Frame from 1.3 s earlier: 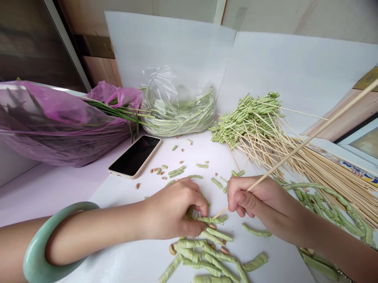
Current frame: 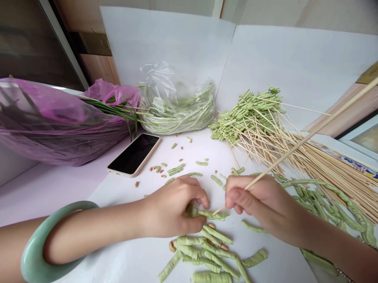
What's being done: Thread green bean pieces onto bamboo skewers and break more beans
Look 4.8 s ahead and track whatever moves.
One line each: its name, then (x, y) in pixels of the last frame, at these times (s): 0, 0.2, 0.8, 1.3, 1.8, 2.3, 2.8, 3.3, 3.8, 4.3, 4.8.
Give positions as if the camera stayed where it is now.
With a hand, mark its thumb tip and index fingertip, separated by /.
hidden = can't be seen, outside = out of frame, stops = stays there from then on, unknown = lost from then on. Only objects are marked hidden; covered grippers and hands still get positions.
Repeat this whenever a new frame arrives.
bamboo skewer: (286, 156) (291, 158) (286, 153) (307, 138) (320, 142) (313, 150) (306, 141) (282, 139) (266, 143) (277, 144) (277, 137)
green bean piece: (213, 215) (226, 210) (218, 233) (226, 217) (234, 209) (232, 207) (229, 207) (219, 210) (217, 210) (217, 211) (224, 196)
green bean piece: (218, 235) (218, 235) (218, 235) (218, 235) (218, 235) (225, 238) (219, 217) (216, 214) (215, 212) (215, 214) (221, 201)
left hand: (201, 222)/(208, 211) (206, 222)/(208, 202) (200, 229)/(208, 225) (205, 233)/(206, 217) (204, 232)/(211, 234) (214, 240)/(213, 240) (209, 217)/(212, 208) (204, 217)/(210, 212) (204, 217)/(209, 210) (203, 216)/(210, 211) (212, 209)/(210, 189)
right hand: (227, 185)/(235, 212) (247, 171)/(251, 206) (229, 200)/(239, 230) (242, 182)/(247, 211) (255, 170)/(258, 203) (257, 168)/(260, 202) (248, 170)/(253, 200) (236, 170)/(241, 198) (226, 173)/(233, 198) (221, 186)/(232, 210) (240, 154)/(242, 181)

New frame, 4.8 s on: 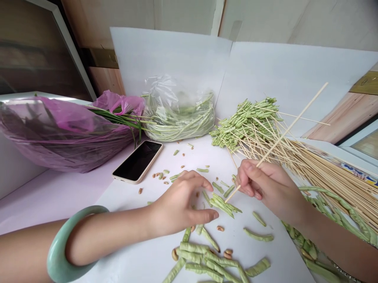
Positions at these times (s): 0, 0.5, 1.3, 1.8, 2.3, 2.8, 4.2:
bamboo skewer: (273, 147) (285, 162) (274, 167) (257, 180) (259, 181) (261, 184) (281, 133)
green bean piece: (226, 203) (211, 196) (207, 182) (204, 183) (205, 185) (212, 192) (240, 182)
green bean piece: (222, 208) (207, 199) (202, 184) (198, 182) (199, 184) (205, 192) (236, 186)
left hand: (214, 216)/(212, 196) (220, 200)/(211, 201) (213, 184)/(203, 175) (212, 186)/(203, 183) (208, 188)/(204, 186) (213, 196)/(209, 195) (205, 192)/(208, 180)
right hand: (239, 162)/(242, 188) (237, 170)/(234, 193) (242, 165)/(234, 181) (243, 172)/(231, 190) (238, 174)/(230, 190) (230, 183)/(220, 202) (240, 164)/(245, 183)

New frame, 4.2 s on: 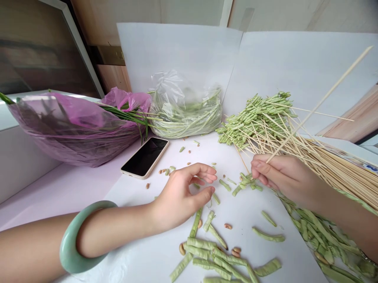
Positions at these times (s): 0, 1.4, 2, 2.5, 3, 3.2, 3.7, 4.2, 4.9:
bamboo skewer: (298, 128) (294, 130) (310, 130) (301, 123) (298, 123) (301, 121) (299, 120) (292, 122) (289, 124)
green bean piece: (250, 180) (249, 181) (263, 164) (260, 173) (256, 172) stops
left hand: (213, 189)/(216, 177) (213, 192)/(217, 180) (212, 192)/(217, 182) (211, 192)/(218, 182) (213, 193)/(217, 182) (212, 194)/(217, 183) stops
right hand: (250, 161)/(255, 181) (246, 163)/(251, 182) (267, 140)/(268, 159) (255, 146)/(263, 164) (253, 149)/(259, 167) (252, 151)/(259, 169) (250, 153)/(265, 176) (247, 156)/(265, 179) (245, 156)/(260, 173)

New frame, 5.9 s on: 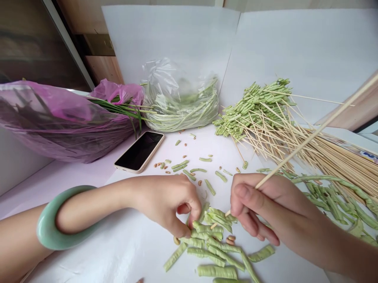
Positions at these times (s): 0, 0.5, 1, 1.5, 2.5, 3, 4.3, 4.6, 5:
bamboo skewer: (286, 159) (280, 162) (282, 161) (274, 150) (265, 151) (257, 143) (279, 156) (277, 154) (253, 134)
green bean piece: (220, 217) (207, 225) (205, 230) (203, 230) (230, 156) (210, 152) (202, 165) (203, 164) (197, 150)
green bean piece: hidden hidden hidden hidden (222, 157) (203, 153) (197, 165) (197, 164) (191, 151)
green bean piece: (207, 230) (201, 232) (199, 231) (197, 230) (212, 158) (194, 155) (192, 165) (192, 165) (186, 151)
left hand: (184, 239)/(184, 231) (180, 238)/(181, 230) (178, 240)/(190, 234) (178, 241)/(188, 232) (217, 199)/(211, 187) (207, 159)/(200, 168) (207, 171)/(201, 175) (210, 175)/(202, 178) (201, 157)/(193, 165)
right hand: (229, 185)/(239, 218) (212, 197)/(228, 232) (205, 204)/(228, 236) (202, 204)/(219, 232) (255, 138)/(247, 154) (257, 136)/(245, 143) (253, 157)/(241, 164) (250, 155)/(240, 162) (304, 112)/(296, 116)

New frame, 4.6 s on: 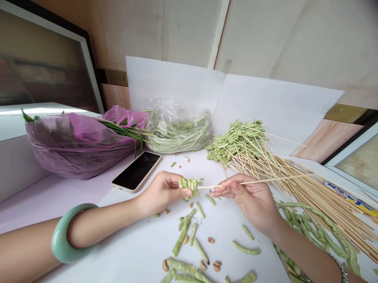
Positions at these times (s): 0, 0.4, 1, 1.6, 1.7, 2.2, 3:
bamboo skewer: (248, 182) (233, 165) (229, 166) (266, 147) (266, 147) hidden hidden
green bean piece: (195, 187) (191, 174) (188, 169) hidden hidden hidden hidden
green bean piece: (190, 187) (186, 175) (183, 170) hidden hidden hidden hidden
green bean piece: (185, 187) (181, 174) (178, 169) hidden hidden hidden hidden
left hand: (200, 197)/(194, 200) (194, 180)/(187, 187) (188, 168)/(182, 180) (180, 162)/(189, 172) (181, 162)/(189, 172) (184, 165)/(190, 176) (188, 170)/(191, 181)
right hand: (230, 182)/(223, 187) (264, 153)/(263, 154) (253, 162)/(247, 164) (274, 155)/(277, 160) (273, 155)/(276, 160) (339, 153)/(342, 156) outside

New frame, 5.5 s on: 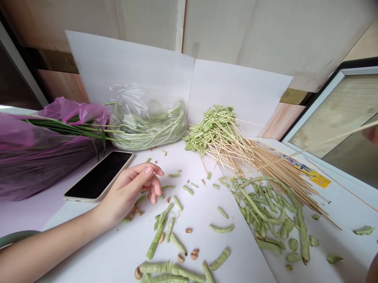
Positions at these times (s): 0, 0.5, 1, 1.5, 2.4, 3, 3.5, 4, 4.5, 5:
bamboo skewer: hidden hidden (250, 177) (211, 161) (226, 196) (224, 202) (217, 215) (218, 222) (219, 189) (227, 175)
green bean piece: (178, 203) (178, 203) (178, 203) (168, 209) (165, 184) (167, 189) (165, 190) (174, 212) (193, 194) (206, 178)
left hand: (158, 167)/(164, 178) (158, 168)/(163, 181) (159, 169)/(163, 181) (163, 225)/(159, 216) (170, 183)/(169, 187) (171, 193)/(164, 196) (169, 198)/(164, 196) (174, 224)/(171, 220) (162, 186)/(160, 183) (161, 221)/(148, 232)

